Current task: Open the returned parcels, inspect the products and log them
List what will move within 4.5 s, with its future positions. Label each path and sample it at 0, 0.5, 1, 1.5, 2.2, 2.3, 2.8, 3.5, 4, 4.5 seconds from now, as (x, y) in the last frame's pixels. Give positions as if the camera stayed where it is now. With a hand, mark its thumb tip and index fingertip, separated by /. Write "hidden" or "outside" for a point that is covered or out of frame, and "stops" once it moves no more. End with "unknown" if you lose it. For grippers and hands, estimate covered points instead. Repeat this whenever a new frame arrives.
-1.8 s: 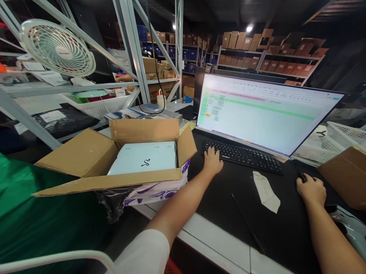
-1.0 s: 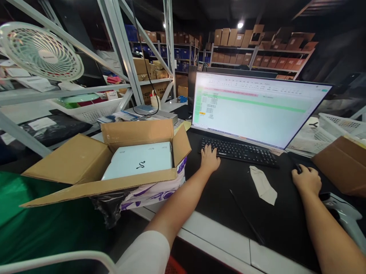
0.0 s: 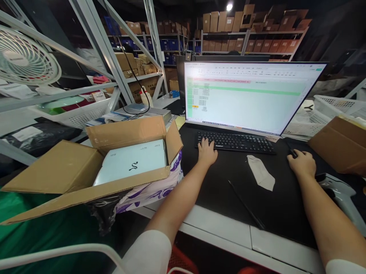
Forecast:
right hand: (290, 153)/(294, 151) (291, 154)/(295, 151) (290, 154)/(294, 151) (291, 154)/(295, 150) (292, 154)/(301, 151) (293, 154)/(302, 151) (296, 155)/(302, 153) stops

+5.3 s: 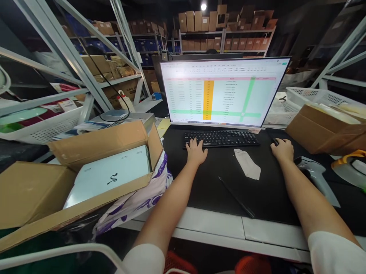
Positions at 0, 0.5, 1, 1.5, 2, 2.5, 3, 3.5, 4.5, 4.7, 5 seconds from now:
open brown cardboard box: (94, 177) (94, 177) (94, 177) (84, 178) (146, 177) (147, 167) (124, 166) (83, 152) (56, 156) stops
pale blue product box: (112, 180) (112, 180) (112, 180) (117, 177) (164, 162) (189, 171) (208, 178) (218, 168) (192, 172) (190, 174) (194, 171)
pale blue product box: (112, 162) (112, 162) (112, 162) (92, 163) (158, 183) (174, 204) (183, 212) (198, 197) (186, 207) (184, 207) (180, 210)
left hand: (206, 149)/(202, 140) (219, 149)/(219, 144) unknown
right hand: (273, 143)/(276, 139) (273, 142)/(279, 138) (263, 124)/(267, 111) (75, 180)/(68, 169) (157, 201)/(143, 184) (201, 246)/(202, 192) (213, 261)/(195, 218) (226, 230)/(220, 201) (193, 233)/(183, 202) (200, 237)/(185, 197) (224, 200)/(223, 169)

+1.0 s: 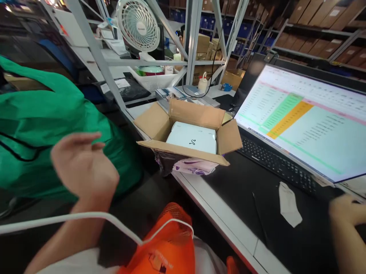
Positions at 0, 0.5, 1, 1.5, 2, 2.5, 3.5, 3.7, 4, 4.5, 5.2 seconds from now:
open brown cardboard box: (190, 139) (186, 132) (227, 157) (231, 152) (222, 142) (186, 114) (176, 109) stops
pale blue product box: (192, 142) (195, 141) (228, 152) (245, 171) (255, 188) (268, 187) (245, 174) (245, 175) (240, 173) (261, 180) (333, 258)
pale blue product box: (194, 130) (186, 123) (214, 163) (220, 184) (222, 195) (234, 193) (223, 193) (222, 192) (218, 191) (223, 169) (230, 145)
left hand: (109, 155)/(121, 132) (158, 104)/(172, 112) (228, 140)/(230, 137) (235, 136)/(232, 128) (213, 122)/(208, 114) (164, 83)/(165, 89) (216, 185)/(222, 166) (215, 194)/(222, 168) (206, 188)/(220, 169) unknown
right hand: (347, 182)/(365, 173) (183, 130)/(180, 121) (216, 175)/(213, 158) (234, 226)/(255, 195) (236, 241)/(238, 206) (252, 233)/(263, 212) (230, 213)/(230, 189) (238, 220)/(236, 188) (258, 213)/(273, 191) (291, 198)/(292, 185) outside

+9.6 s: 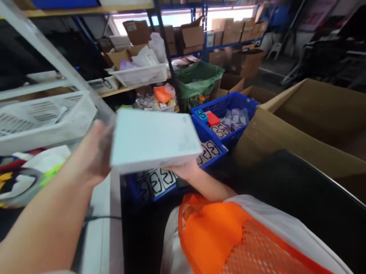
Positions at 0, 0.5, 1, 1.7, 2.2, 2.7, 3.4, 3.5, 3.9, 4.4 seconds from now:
right hand: (182, 143)/(171, 143) (212, 116)/(202, 109) outside outside outside outside outside outside outside outside

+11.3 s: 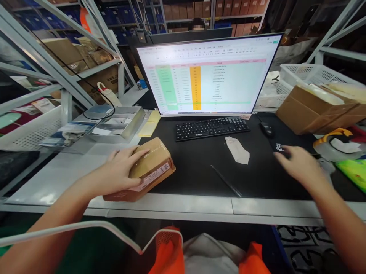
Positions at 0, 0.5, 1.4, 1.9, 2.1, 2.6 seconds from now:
small taped cardboard parcel: (143, 170) (140, 167) (134, 173) (130, 175) (130, 174) (129, 177)
thin black pen knife: (226, 181) (226, 181) (198, 179) (174, 179) (166, 180) hidden
left hand: (143, 175)/(150, 148) (160, 177)/(161, 157) (155, 181)/(154, 183) (155, 184)/(151, 187) (155, 184)/(150, 188) (153, 187)/(149, 190)
right hand: (276, 153)/(280, 150) (228, 131)/(231, 127) (204, 183)/(201, 179) (179, 181)/(177, 178) (178, 182)/(169, 177) (203, 146)/(202, 138)

